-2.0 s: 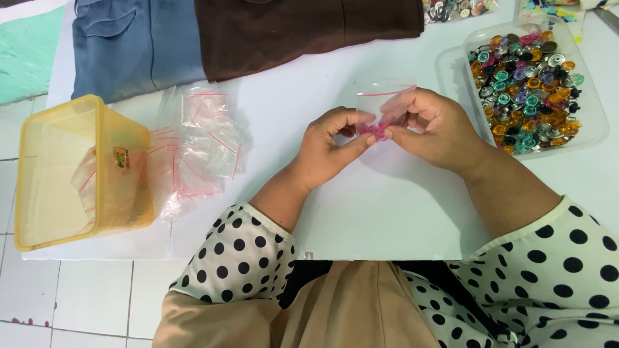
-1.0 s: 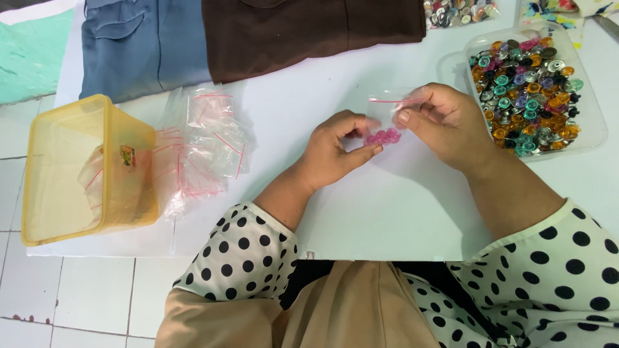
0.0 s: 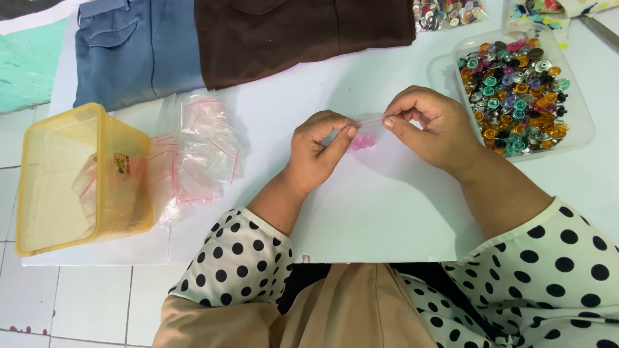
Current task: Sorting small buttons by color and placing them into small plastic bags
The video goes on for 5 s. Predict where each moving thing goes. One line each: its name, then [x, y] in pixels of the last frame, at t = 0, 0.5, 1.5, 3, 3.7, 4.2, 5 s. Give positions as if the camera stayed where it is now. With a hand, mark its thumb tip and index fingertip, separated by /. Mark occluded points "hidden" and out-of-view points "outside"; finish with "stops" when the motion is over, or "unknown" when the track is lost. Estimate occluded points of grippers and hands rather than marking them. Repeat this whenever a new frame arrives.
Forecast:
small zip bag of pink buttons: [366, 131] [366, 130] [361, 110] [357, 139] [255, 281] [41, 240] hidden
left hand: [355, 127]/[356, 131] [359, 129]/[359, 126] [369, 141]/[366, 129] [341, 130]/[345, 133] [235, 286]/[235, 278] outside [333, 275]/[335, 262]
right hand: [385, 122]/[385, 117] [386, 120]/[388, 119] [383, 129]/[380, 106] [380, 121]/[377, 122] [278, 259]/[274, 262] [67, 220]/[46, 210] [368, 245]/[359, 237]

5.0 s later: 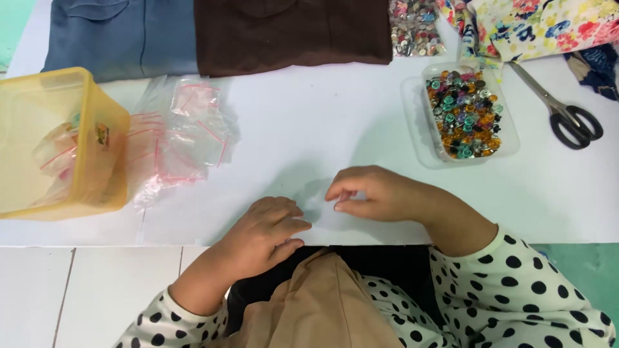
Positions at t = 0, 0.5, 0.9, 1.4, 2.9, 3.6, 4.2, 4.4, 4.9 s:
left hand: [304, 238]/[307, 226] [371, 165]/[372, 159] [357, 168]/[357, 164] [338, 166]/[335, 178] [219, 160]/[211, 158] [258, 166]/[255, 159] [410, 180]/[400, 184] [406, 180]/[397, 182] [391, 184]/[392, 187]
right hand: [338, 207]/[330, 202] [358, 141]/[363, 143] [366, 135]/[356, 132] [362, 136]/[354, 131] [357, 141]/[349, 128] [358, 138]/[355, 132] [368, 147]/[375, 148] [378, 141]/[379, 145] [476, 95]/[460, 83]

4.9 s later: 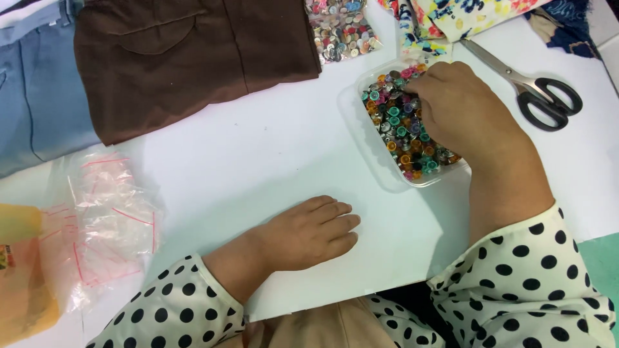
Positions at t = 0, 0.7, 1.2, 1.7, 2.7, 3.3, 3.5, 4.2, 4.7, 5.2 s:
left hand: [346, 233]/[348, 236] [347, 234]/[349, 234] [348, 236]/[351, 234] [348, 235]/[352, 234] [349, 232]/[351, 231] [348, 226]/[348, 227] [353, 226]/[348, 227] [350, 227]/[347, 225] [373, 211]/[376, 202] [427, 118]/[432, 119]
right hand: [428, 97]/[407, 85] [453, 109]/[439, 100] [437, 97]/[413, 85] [442, 122]/[429, 115] [456, 122]/[419, 113] [448, 156]/[430, 172] [432, 124]/[402, 132] [414, 156]/[426, 171] [438, 131]/[432, 127] [440, 150]/[445, 150]

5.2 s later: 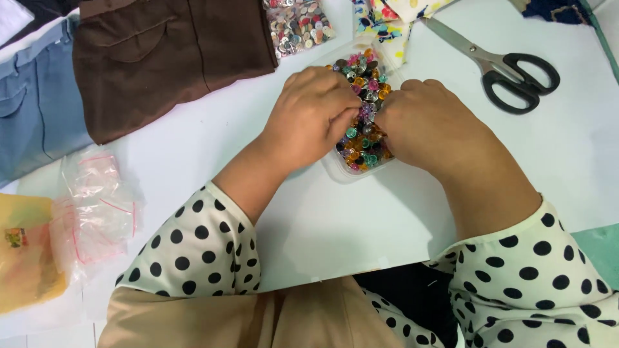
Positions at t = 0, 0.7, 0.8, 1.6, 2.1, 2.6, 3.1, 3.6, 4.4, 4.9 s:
silver metal button: hidden [402, 78] [396, 83] [289, 167] [244, 187] [238, 192] [236, 192] hidden hidden hidden
silver metal button: hidden hidden hidden [253, 186] [244, 198] [243, 191] hidden hidden hidden hidden
left hand: [353, 107]/[358, 108] [398, 134]/[395, 130] [402, 124]/[393, 133] [243, 184]/[244, 191] [236, 193]/[235, 196] [237, 189]/[234, 186] [246, 204]/[241, 199] [263, 193]/[261, 186] [331, 137]/[327, 127] [338, 135]/[332, 127]
right hand: [397, 138]/[402, 138] [412, 78]/[417, 77] [409, 82]/[412, 81] [291, 164]/[299, 165] [246, 187]/[249, 187] [245, 194]/[246, 193] [228, 197]/[233, 199] [355, 79]/[344, 76] [376, 99]/[359, 97] [372, 125]/[380, 128]

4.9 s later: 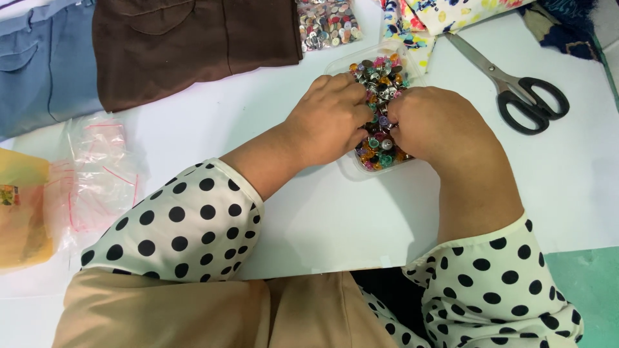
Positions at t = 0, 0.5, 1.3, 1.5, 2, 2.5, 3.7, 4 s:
silver metal button: hidden hidden hidden [272, 177] [272, 177] [272, 177] [270, 182] [263, 187]
silver metal button: hidden hidden hidden hidden [244, 185] [244, 185] [258, 184] [256, 187]
silver metal button: hidden hidden [310, 144] [266, 151] [241, 167] hidden hidden hidden
silver metal button: hidden hidden hidden hidden [265, 169] [257, 171] [268, 176] [259, 181]
left hand: [362, 131]/[358, 122] [379, 105]/[373, 109] [305, 144]/[301, 145] [257, 152]/[258, 155] [237, 163]/[235, 165] [244, 166]/[244, 168] [258, 186]/[255, 178] [262, 191]/[257, 176]
right hand: [396, 126]/[404, 131] [391, 104]/[400, 107] [410, 127]/[410, 125] [407, 117]/[401, 118] [262, 163]/[259, 172] [258, 169]/[255, 174] [271, 185]/[258, 173] [262, 185]/[249, 176]

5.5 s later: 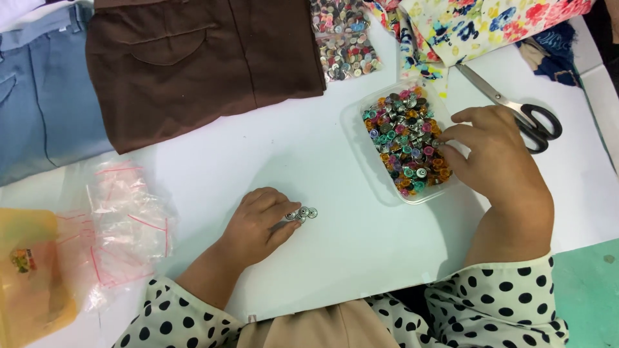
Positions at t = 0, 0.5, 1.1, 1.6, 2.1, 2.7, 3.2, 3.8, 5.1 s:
silver metal button: hidden hidden hidden hidden hidden hidden hidden [346, 192] [306, 235]
left hand: [297, 220]/[297, 207] [292, 220]/[295, 207] [328, 208]/[331, 196] [413, 125]/[412, 117] [420, 115]/[415, 118] [423, 119]/[423, 117] [424, 122]/[423, 121] [321, 183]/[322, 199] [300, 229]/[301, 228]
right hand: [444, 145]/[439, 141] [438, 152]/[434, 139] [449, 136]/[447, 134] [445, 122]/[450, 120] [446, 121]/[450, 120] [449, 120]/[452, 118] [452, 117]/[454, 118] [427, 131]/[433, 133] [319, 229]/[313, 220]

